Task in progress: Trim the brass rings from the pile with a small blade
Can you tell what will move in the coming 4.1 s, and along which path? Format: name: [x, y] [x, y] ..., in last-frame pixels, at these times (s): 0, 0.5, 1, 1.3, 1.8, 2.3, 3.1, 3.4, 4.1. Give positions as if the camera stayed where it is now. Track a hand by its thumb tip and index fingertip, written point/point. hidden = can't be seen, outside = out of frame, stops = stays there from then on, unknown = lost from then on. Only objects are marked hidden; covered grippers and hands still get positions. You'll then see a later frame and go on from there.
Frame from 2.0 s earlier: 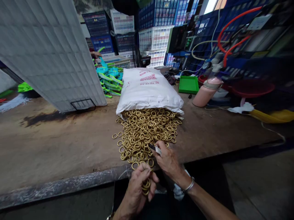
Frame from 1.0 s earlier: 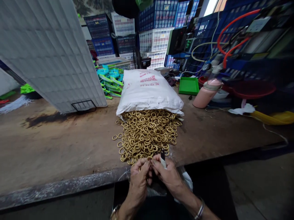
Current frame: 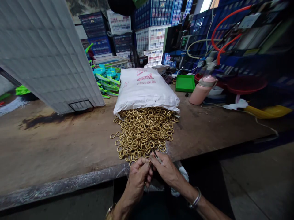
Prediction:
small blade with white-wrapped handle: [158, 158] [158, 159] [153, 163] [162, 156] [152, 161] [149, 159] [161, 156] [160, 157] [159, 161]
bunch of brass rings: [147, 179] [147, 181] [147, 183] [147, 184] [149, 185] hidden hidden hidden hidden
brass ring: [148, 159] [150, 160] [148, 160] [159, 178] hidden hidden hidden hidden hidden
left hand: [150, 161]/[151, 168] [148, 160]/[148, 167] [149, 161]/[148, 167] [159, 177]/[156, 184] [154, 173]/[155, 175] unknown
right hand: [150, 156]/[152, 163] [154, 158]/[154, 164] [158, 165]/[152, 163] [164, 159]/[160, 158] [153, 164]/[151, 159] [153, 162]/[151, 158] [153, 160]/[153, 159] [151, 157]/[152, 162] [154, 159]/[154, 166]

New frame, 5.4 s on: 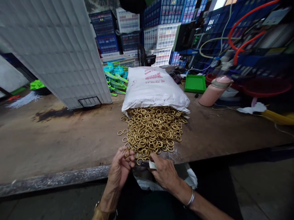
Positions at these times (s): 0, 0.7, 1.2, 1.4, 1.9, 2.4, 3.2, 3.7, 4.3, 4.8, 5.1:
small blade with white-wrapped handle: [151, 164] [158, 158] [163, 159] [159, 160] [162, 157] [160, 162] [150, 154] [153, 152] [164, 153] stops
brass ring: hidden [152, 158] [153, 159] [152, 160] [152, 159] [153, 158] [132, 172] [134, 171] hidden hidden hidden
left hand: [126, 151]/[127, 148] [140, 156]/[140, 159] [152, 162]/[154, 167] [153, 164]/[156, 166] [153, 160]/[155, 168] [154, 159]/[153, 165] [134, 155]/[138, 159] [138, 155]/[140, 160] [154, 154]/[153, 161] [158, 156]/[159, 166] [155, 159]/[157, 167]
right hand: [155, 168]/[150, 160] [155, 158]/[155, 159] [153, 156]/[156, 160] [152, 158]/[157, 165] [155, 155]/[157, 163] [162, 164]/[157, 164] [158, 160]/[148, 150] [159, 157]/[151, 151] [155, 151]/[157, 158] [158, 155]/[160, 159] [157, 156]/[158, 162]

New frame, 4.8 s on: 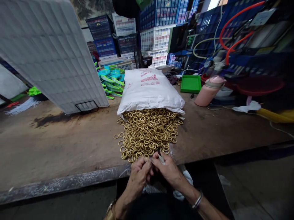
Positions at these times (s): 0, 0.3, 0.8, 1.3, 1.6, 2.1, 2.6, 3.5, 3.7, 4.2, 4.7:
small blade with white-wrapped handle: [161, 157] [159, 157] [154, 166] [153, 163] [148, 161] [152, 159] [156, 161] [159, 158] [154, 163] [157, 158] [148, 162]
brass ring: [151, 159] [150, 162] [148, 161] [134, 179] [131, 180] hidden hidden hidden hidden hidden hidden
brass ring: hidden hidden hidden hidden hidden hidden [147, 159] [149, 160] [148, 159] [155, 178] hidden
left hand: [151, 160]/[152, 170] [149, 163]/[150, 171] [148, 161]/[148, 166] [136, 164]/[141, 172] [135, 166]/[137, 165] [141, 162]/[141, 163] [147, 161]/[147, 166] [146, 160]/[147, 165] [146, 159]/[146, 163] [152, 175]/[151, 181] [157, 182]/[158, 186]
right hand: [152, 158]/[154, 162] [152, 159]/[153, 165] [157, 169]/[151, 167] [158, 165]/[152, 161] [151, 163]/[149, 159] [153, 160]/[150, 159] [149, 161]/[152, 166] [152, 157]/[152, 163] [156, 166]/[150, 165] [162, 164]/[156, 160] [151, 163]/[150, 159]

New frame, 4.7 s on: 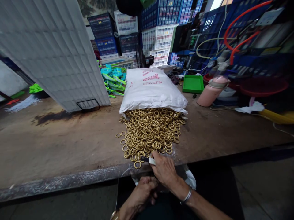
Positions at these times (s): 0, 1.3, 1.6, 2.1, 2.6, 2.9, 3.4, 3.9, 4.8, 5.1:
small blade with white-wrapped handle: [150, 161] [159, 160] [160, 159] [161, 156] [156, 164] [158, 157] [144, 157] [145, 154] [156, 156] [156, 155]
brass ring: hidden [151, 161] [151, 161] [152, 161] [151, 160] [150, 166] [139, 166] [128, 167] hidden hidden
left hand: [160, 181]/[161, 186] [152, 162]/[153, 169] [153, 162]/[154, 169] [151, 161]/[154, 169] [151, 161]/[151, 167] [151, 166]/[151, 174] [127, 159]/[130, 162] [128, 160]/[131, 161] [147, 158]/[148, 164] [148, 159]/[150, 164]
right hand: [154, 163]/[152, 158] [152, 158]/[154, 164] [152, 157]/[155, 165] [153, 155]/[156, 165] [158, 167]/[152, 165] [164, 164]/[158, 160] [149, 161]/[143, 154] [151, 158]/[145, 154] [149, 153]/[151, 160] [149, 154]/[152, 162]

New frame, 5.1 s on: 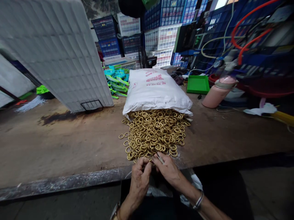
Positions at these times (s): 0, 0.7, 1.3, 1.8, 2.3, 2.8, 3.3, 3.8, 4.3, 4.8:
small blade with white-wrapped handle: [160, 158] [161, 159] [157, 165] [157, 162] [147, 161] [151, 157] [159, 153] [159, 156] [160, 161] [156, 165]
brass ring: [151, 161] [151, 161] [151, 161] [150, 165] [134, 183] [131, 177] hidden hidden hidden hidden
left hand: [152, 162]/[154, 167] [151, 161]/[153, 169] [152, 160]/[151, 165] [153, 165]/[152, 173] [135, 167]/[139, 171] [132, 163]/[134, 166] [150, 167]/[155, 161] [150, 162]/[151, 164] [151, 165]/[152, 172] [151, 163]/[150, 169]
right hand: [153, 157]/[156, 165] [154, 158]/[156, 164] [162, 170]/[155, 167] [162, 167]/[157, 164] [153, 167]/[145, 155] [152, 158]/[150, 157] [151, 158]/[154, 161] [151, 156]/[153, 164] [152, 159]/[154, 166] [163, 172]/[154, 167]

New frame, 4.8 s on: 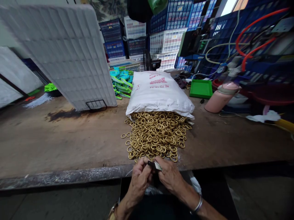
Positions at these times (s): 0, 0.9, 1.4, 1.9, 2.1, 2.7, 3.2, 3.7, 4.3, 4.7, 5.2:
small blade with white-wrapped handle: [156, 165] [172, 155] [163, 168] [166, 169] [174, 168] [173, 159] [177, 159] [186, 163] [178, 168] [180, 164] [171, 173]
brass ring: [151, 161] [152, 171] [152, 171] [155, 174] [154, 179] [155, 193] hidden hidden hidden hidden hidden
brass ring: hidden hidden hidden hidden hidden hidden hidden [180, 171] [171, 167] [171, 169] [170, 167]
left hand: [152, 162]/[150, 168] [152, 176]/[151, 181] [154, 175]/[154, 182] [154, 176]/[155, 184] [154, 177]/[157, 186] [158, 173]/[160, 182] [171, 165]/[167, 169] [179, 172]/[181, 169] [174, 170]/[174, 174] [171, 168]/[172, 177] [171, 167]/[168, 173]
right hand: [162, 172]/[154, 167] [168, 157]/[166, 160] [152, 166]/[154, 173] [156, 166]/[159, 178] [169, 164]/[169, 171] [174, 161]/[172, 153] [178, 161]/[175, 159] [178, 169]/[180, 170] [172, 165]/[175, 173] [173, 163]/[174, 172] [177, 176]/[171, 175]

